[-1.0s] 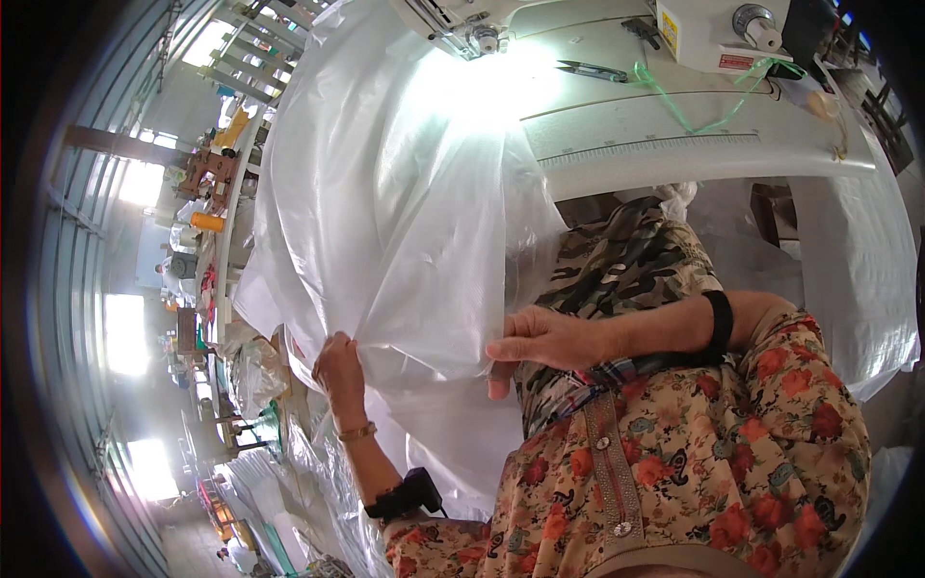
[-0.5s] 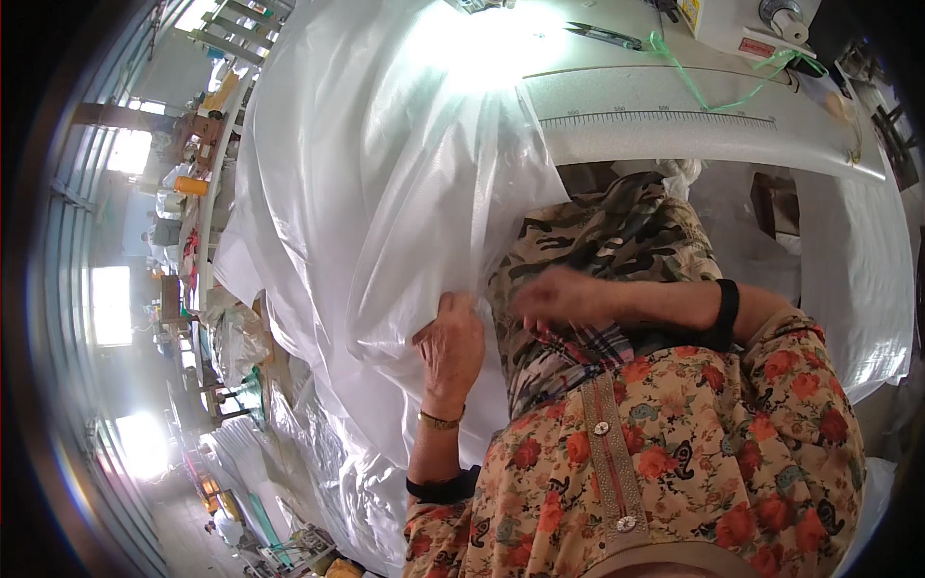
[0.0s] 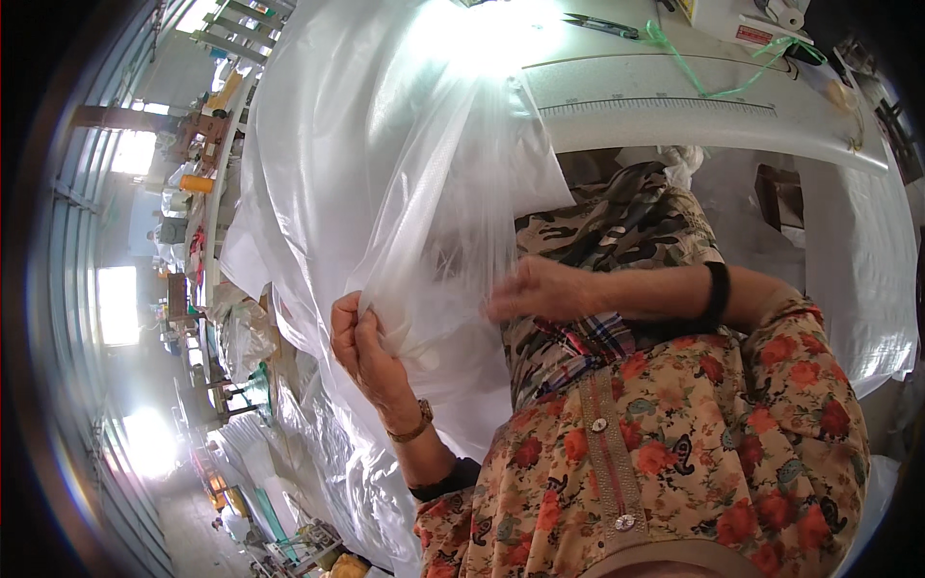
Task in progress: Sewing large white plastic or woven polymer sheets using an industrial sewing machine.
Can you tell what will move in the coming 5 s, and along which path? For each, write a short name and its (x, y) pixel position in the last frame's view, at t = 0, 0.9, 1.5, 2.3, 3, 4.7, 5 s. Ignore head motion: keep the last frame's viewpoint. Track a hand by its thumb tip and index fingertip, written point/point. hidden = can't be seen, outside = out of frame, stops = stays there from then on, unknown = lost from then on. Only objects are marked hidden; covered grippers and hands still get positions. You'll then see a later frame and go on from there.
large white plastic sheet: (383, 202) (392, 216) (394, 219) (383, 247) (378, 265) (379, 236) (372, 239)
left hand: (376, 312)/(371, 297) (520, 314)/(518, 302) (497, 296)/(501, 302) (502, 289)/(506, 266) (528, 281)/(528, 244) (484, 243)/(482, 245) (514, 240)/(513, 241)
right hand: (498, 314)/(494, 315) (536, 382)/(546, 364) (566, 250)/(574, 236) (580, 239)/(586, 229) (558, 259)/(543, 246) (533, 253)/(520, 241) (535, 254)/(548, 245)

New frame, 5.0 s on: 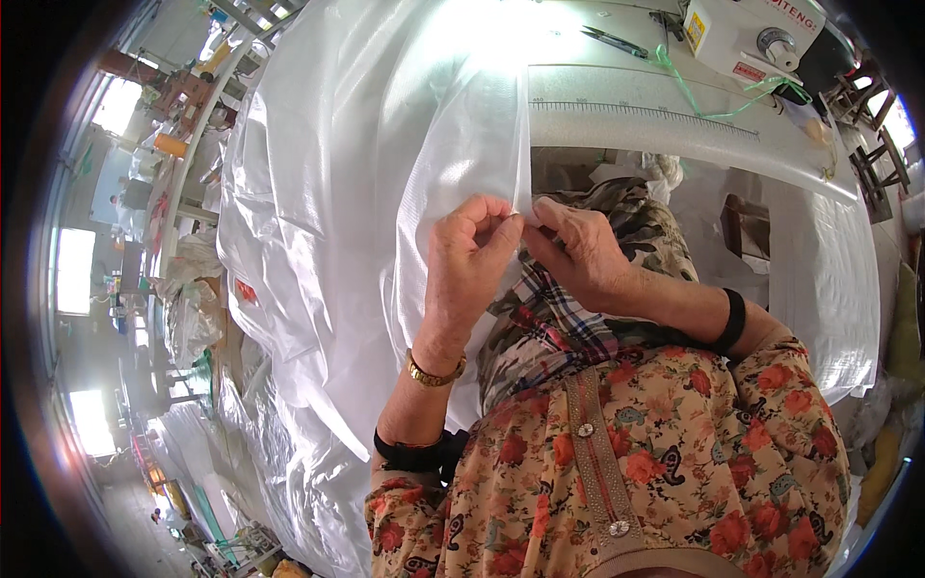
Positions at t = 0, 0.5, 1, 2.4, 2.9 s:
large white plastic sheet: (364, 202) (371, 203) (379, 204) (381, 158) (365, 173)
left hand: (514, 219)/(511, 221) (502, 221)/(502, 226) (511, 224)/(510, 226) (508, 202)/(501, 206) (537, 233)/(535, 248)
right hand: (530, 239)/(543, 231) (524, 269)/(544, 252) (551, 217)/(576, 224) (474, 202)/(472, 196) (541, 76)/(555, 82)

